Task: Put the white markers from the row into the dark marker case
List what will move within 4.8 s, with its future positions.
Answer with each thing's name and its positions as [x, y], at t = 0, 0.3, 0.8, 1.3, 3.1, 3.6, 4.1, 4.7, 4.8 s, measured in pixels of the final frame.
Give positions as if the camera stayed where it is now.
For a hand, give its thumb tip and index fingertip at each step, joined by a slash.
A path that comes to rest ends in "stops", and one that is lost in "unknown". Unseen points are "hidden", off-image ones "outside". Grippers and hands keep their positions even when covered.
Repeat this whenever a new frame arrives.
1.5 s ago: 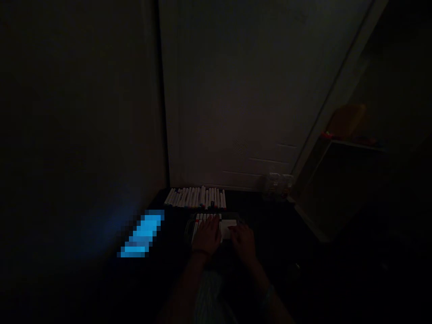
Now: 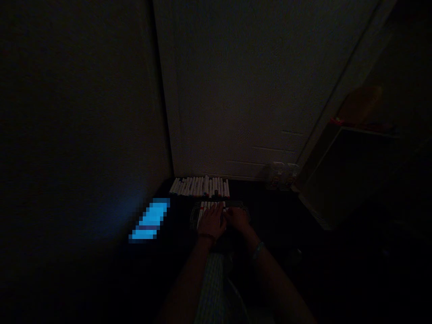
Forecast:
white marker: [173, 185] [173, 185] [173, 185] [173, 185] [173, 185] [171, 186] [198, 194] [237, 207] [237, 209]
left hand: [224, 218]/[224, 204] [224, 218]/[224, 206] [225, 220]/[224, 206] [225, 219]/[220, 200] [173, 185]/[175, 183] [173, 189]/[172, 190] unknown
right hand: [224, 212]/[228, 216] [227, 211]/[228, 211] [229, 209]/[227, 207] [228, 210]/[225, 203] [245, 211]/[242, 210] [245, 210]/[242, 210] [246, 210]/[243, 209] [244, 210]/[246, 199] [242, 211]/[239, 204]

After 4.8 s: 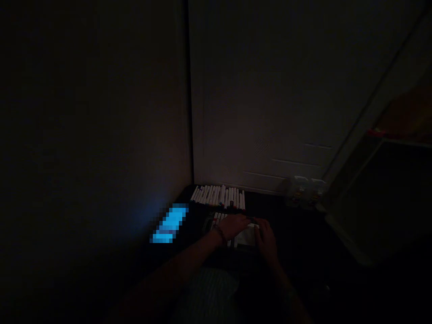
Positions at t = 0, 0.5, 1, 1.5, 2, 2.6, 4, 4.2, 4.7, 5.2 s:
white marker: [252, 225] [256, 219] [258, 217] [259, 218] [260, 219] [262, 223] stops
left hand: [247, 227]/[250, 225] [228, 228]/[230, 219] unknown
right hand: [258, 229]/[255, 220] [263, 226]/[259, 222] [265, 225]/[260, 222] [263, 225]/[260, 223] [264, 225]/[262, 221] [265, 227]/[265, 220] [263, 228]/[260, 223] stops

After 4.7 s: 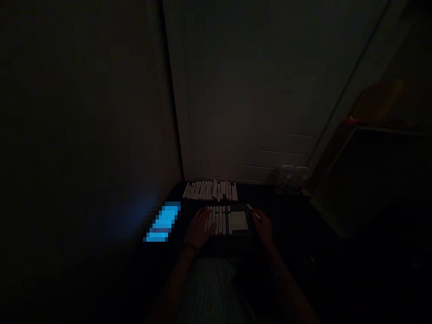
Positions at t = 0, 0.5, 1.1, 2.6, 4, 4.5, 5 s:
white marker: [254, 212] [255, 211] [254, 212] [262, 209] stops
left hand: [214, 224]/[211, 211] [214, 224]/[212, 213] [205, 219]/[205, 211] [199, 219]/[202, 211] [202, 219]/[206, 214] [203, 219]/[205, 214] [202, 218]/[201, 216]
right hand: [255, 214]/[252, 211] [255, 214]/[253, 210] [256, 214]/[253, 210] [261, 212]/[259, 206] [266, 211]/[264, 206] [264, 210]/[262, 206] [269, 210]/[264, 207]

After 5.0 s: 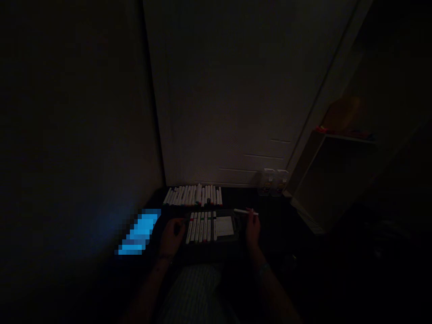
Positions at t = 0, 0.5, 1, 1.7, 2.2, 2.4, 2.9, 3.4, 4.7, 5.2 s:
white marker: [246, 212] [246, 213] [246, 213] [245, 216] [245, 217] [244, 214] [245, 217] [241, 217] [226, 205] [214, 209]
left hand: [185, 224]/[184, 222] [183, 223]/[184, 221] [183, 223]/[185, 221] [181, 225]/[186, 224] [184, 225]/[187, 224] [185, 227]/[188, 224] [185, 227]/[188, 223] [186, 227]/[187, 225] [211, 237]/[214, 221] [212, 211]/[219, 216]
right hand: [253, 212]/[248, 209] [253, 212]/[247, 213] [252, 212]/[246, 213] [251, 214]/[247, 216] [250, 213]/[246, 216] [250, 213]/[245, 215] [250, 213]/[244, 214] [248, 213]/[242, 215] [230, 196]/[228, 199] [225, 194]/[227, 188]

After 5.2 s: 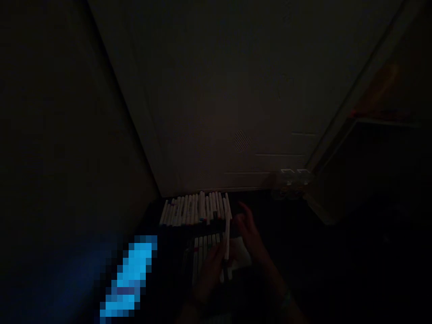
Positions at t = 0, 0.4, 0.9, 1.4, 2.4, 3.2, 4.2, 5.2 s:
white marker: [227, 236] [237, 252] [307, 237] [325, 247] [242, 243] [232, 249] [231, 253] [232, 255]
left hand: [227, 242]/[235, 243] [238, 262]/[246, 267] [188, 308]/[191, 293] outside/[155, 313] [231, 269]/[232, 251] [226, 260]/[229, 240] [227, 258]/[225, 241] [223, 258]/[226, 246]
right hand: [242, 218]/[242, 205] [243, 264]/[235, 251] [307, 249]/[302, 237] [324, 254]/[319, 244] [248, 255]/[244, 246] [234, 267]/[232, 250] [234, 269]/[233, 251] [233, 276]/[230, 258]

